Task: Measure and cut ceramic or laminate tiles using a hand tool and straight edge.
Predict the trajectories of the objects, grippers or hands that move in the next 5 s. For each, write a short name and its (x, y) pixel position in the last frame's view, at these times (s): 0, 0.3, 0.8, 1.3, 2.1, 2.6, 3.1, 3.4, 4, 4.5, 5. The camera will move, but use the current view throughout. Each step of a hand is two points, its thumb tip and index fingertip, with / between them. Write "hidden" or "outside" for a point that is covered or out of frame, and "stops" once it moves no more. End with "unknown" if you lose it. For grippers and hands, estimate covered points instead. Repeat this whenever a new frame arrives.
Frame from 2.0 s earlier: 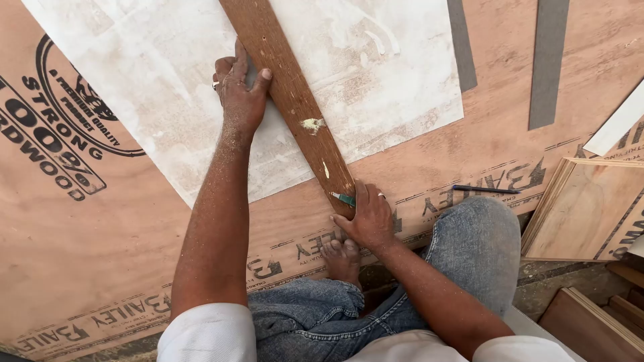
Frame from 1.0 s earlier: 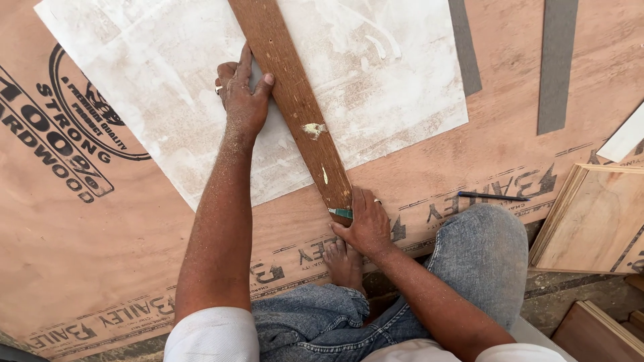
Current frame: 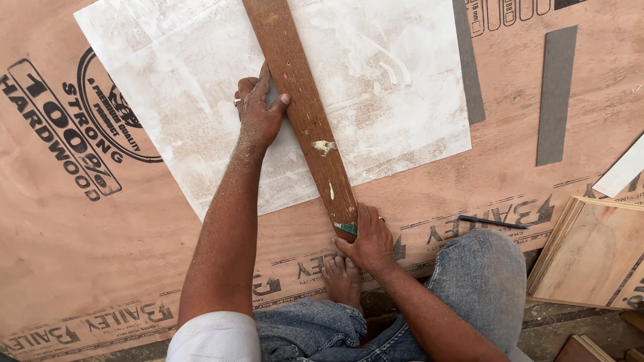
long wooden straight edge: (307, 113) (310, 114) (314, 121) (313, 120) (273, 88) (264, 52) (269, 59) (270, 59) (284, 77) (267, 52) (269, 50)
green cutter knife: (346, 227) (348, 227) (349, 223) (350, 224) (297, 30) outside (284, 68) (305, 120) (340, 205) (342, 209) (342, 209)
smaller white laminate piece: hidden hidden hidden hidden hidden hidden hidden hidden hidden (349, 65) (335, 59)
left hand: (288, 96)/(267, 63) (290, 94)/(269, 61) (290, 89)/(269, 57) (288, 90)/(268, 58) (305, 141)/(265, 60) (304, 139)/(269, 64) (306, 143)/(273, 66) (307, 134)/(268, 54) (309, 127)/(266, 46) (310, 135)/(268, 53) (309, 133)/(270, 53)
right hand: (337, 242)/(361, 202) (336, 242)/(362, 202) (336, 239)/(362, 199) (337, 239)/(362, 199) (309, 51)/(309, 37) (270, 7)/outside (281, 36)/outside (311, 112)/(304, 79) (349, 227)/(347, 199) (417, 143)/(446, 138) (415, 182)/(420, 190)

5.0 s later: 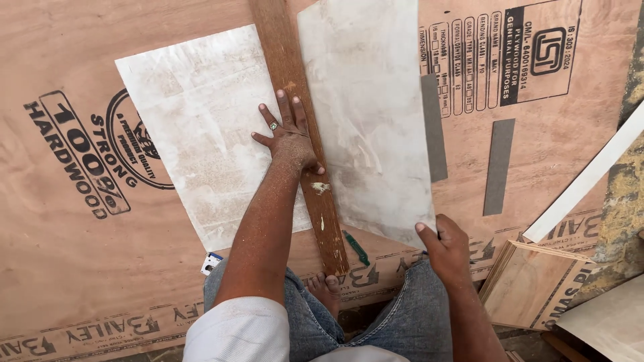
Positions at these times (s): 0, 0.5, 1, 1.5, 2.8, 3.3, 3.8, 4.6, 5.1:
long wooden straight edge: (295, 96) (288, 97) (284, 184) (268, 201) (275, 127) (247, 167) (134, 257) (136, 212) (144, 223)
large white laminate sheet: (206, 131) (206, 131) (210, 144) (191, 149) (72, 186) stops
smaller white laminate piece: (367, 121) (473, 82) (455, 102) (455, 102) (491, 78) (412, 150) (248, 239) (248, 239) (257, 208)
blue and white tape measure: (212, 263) (212, 263) (212, 263) (212, 263) hidden hidden hidden (161, 267) (247, 245)
grey laminate strip: (435, 128) (435, 128) (435, 128) (435, 128) (435, 128) (435, 128) (435, 128) (448, 101) (476, 152)
left hand: (323, 172)/(294, 97) (323, 166)/(288, 86) (222, 213)/(158, 217) (143, 217)/(142, 213) (310, 226)/(280, 217) (289, 234)/(254, 227) (185, 285)/(152, 280) (175, 264)/(137, 267) (259, 240)/(222, 228)
right hand: (420, 224)/(422, 231) (506, 175)/(542, 164) (311, 261)/(334, 225) (305, 261)/(322, 224) (479, 139)/(549, 128) (441, 173)/(442, 159) (286, 257)/(291, 251) (419, 183)/(421, 154) (377, 188)/(395, 162)

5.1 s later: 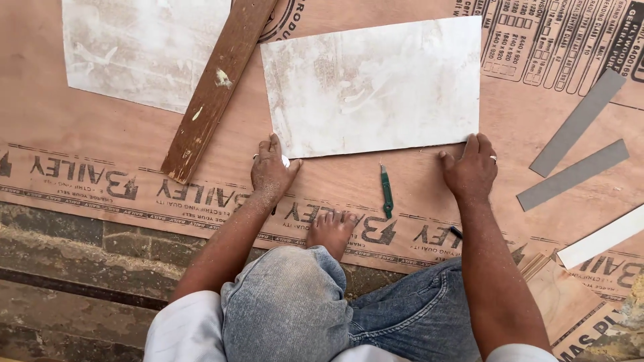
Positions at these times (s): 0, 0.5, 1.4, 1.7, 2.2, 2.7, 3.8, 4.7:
smaller white laminate piece: (374, 87) (395, 89) (373, 122) stops
blue and white tape measure: (285, 162) (291, 134) (392, 183) (378, 200) (471, 200) (479, 183) (427, 175) (388, 163)
left hand: (300, 162)/(269, 133) (310, 140)/(281, 105) (396, 177)/(399, 158) (381, 199)/(377, 198) (267, 136)/(264, 138) (348, 185)/(357, 156) (358, 186)/(366, 155) (362, 185)/(371, 154)
right hand: (444, 155)/(474, 136) (448, 175)/(479, 163) (377, 196)/(406, 178) (371, 216)/(390, 196) (461, 193)/(467, 191) (475, 181)/(482, 182) (413, 179)/(430, 169) (457, 243)/(460, 238)

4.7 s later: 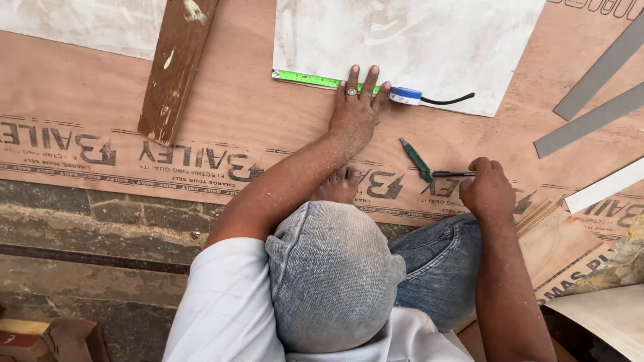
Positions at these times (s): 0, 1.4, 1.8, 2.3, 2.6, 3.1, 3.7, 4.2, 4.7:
blue and white tape measure: (404, 96) (489, 111) (464, 108) (463, 106) (462, 107) (476, 104) (468, 102) (472, 101) (480, 99)
black pen: (455, 174) (477, 109) (448, 108) (443, 107) (441, 105) (451, 111) (451, 110) (453, 109) (462, 105)
left hand: (375, 123)/(386, 87) (377, 126)/(387, 88) (377, 127)/(387, 89) (378, 126)/(388, 88) (378, 126)/(388, 89) (379, 125)/(389, 89) (384, 122)/(393, 82) (382, 122)/(390, 83) (389, 126)/(400, 81)
right hand: (471, 180)/(474, 176) (475, 98)/(468, 89) (426, 103)/(421, 94) (419, 102)/(417, 95) (419, 100)/(417, 91) (459, 105)/(454, 106) (450, 105)/(451, 103) (453, 105)/(451, 99) (459, 101)/(459, 95)

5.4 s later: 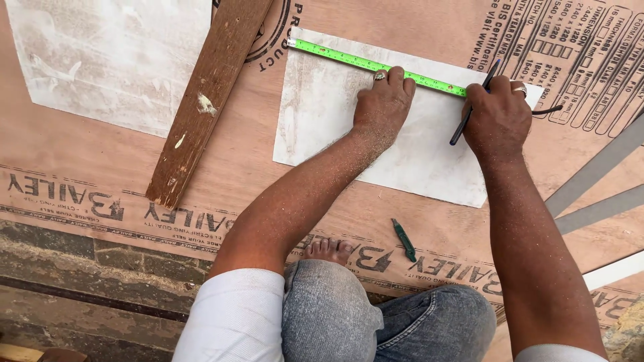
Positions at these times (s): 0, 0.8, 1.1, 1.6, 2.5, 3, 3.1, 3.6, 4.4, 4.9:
blue and white tape measure: (493, 96) (516, 53) (535, 46) (533, 21) (524, 23) (518, 23) (518, 23) (513, 21) (507, 38) (516, 43)
black pen: (475, 102) (490, 72) (506, 61) (510, 49) (499, 48) (496, 49) (496, 47) (485, 45) (482, 56) (487, 58)
left hand: (389, 115)/(398, 85) (389, 116)/(407, 65) (386, 110)/(403, 66) (384, 114)/(402, 67) (385, 113)/(401, 69) (385, 111)/(400, 68) (385, 112)/(401, 68) (385, 112)/(402, 68) (382, 107)/(400, 64) (383, 107)/(398, 62)
right hand: (475, 98)/(477, 103) (474, 90)/(475, 90) (463, 88)/(466, 78) (453, 82)/(452, 71) (442, 84)/(442, 77) (443, 85)/(442, 79) (443, 83)/(442, 77) (437, 86)/(443, 78) (453, 81)/(452, 81) (454, 82)/(452, 81)

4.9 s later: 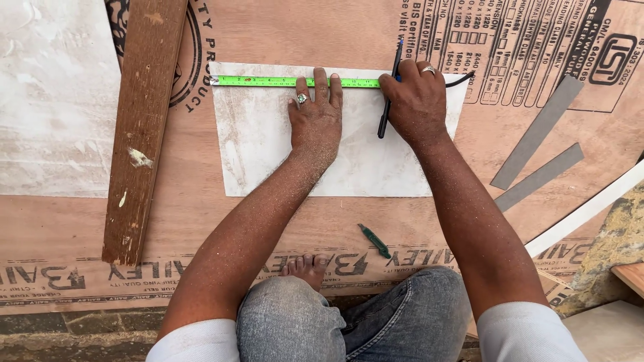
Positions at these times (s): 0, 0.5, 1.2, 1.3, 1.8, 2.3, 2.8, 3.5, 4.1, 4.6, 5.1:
long wooden straight edge: (144, 106) (144, 106) (182, 15) outside (314, 5) (364, 110) (348, 114) (338, 103) (337, 108) (337, 111) (339, 116)
green cutter knife: (374, 240) (374, 240) (374, 240) (385, 229) (388, 223) (339, 231) (341, 243) (324, 237) stops
smaller white laminate piece: (337, 131) (340, 141) (368, 159) stops
blue and white tape measure: (404, 80) (469, 160) (548, 300) stops
black pen: (389, 88) (465, 162) (528, 280) stops
left hand: (328, 121)/(331, 74) (329, 134)/(325, 101) (170, 175)/(91, 161) (170, 184)/(103, 165) (279, 229)/(248, 202) (334, 193)/(302, 155) (323, 211)/(305, 184) (310, 167)/(305, 127) (307, 165)/(302, 126) (305, 164)/(299, 125) (310, 167)/(307, 127)
right hand: (391, 84)/(388, 84) (445, 130)/(454, 122) (434, 233)/(439, 221) (383, 247)/(399, 229) (381, 236)/(385, 230) (321, 251)/(338, 213) (328, 254)/(343, 213) (323, 251)/(336, 220) (320, 251)/(333, 221) (323, 248)/(334, 220) (323, 249)/(339, 220)

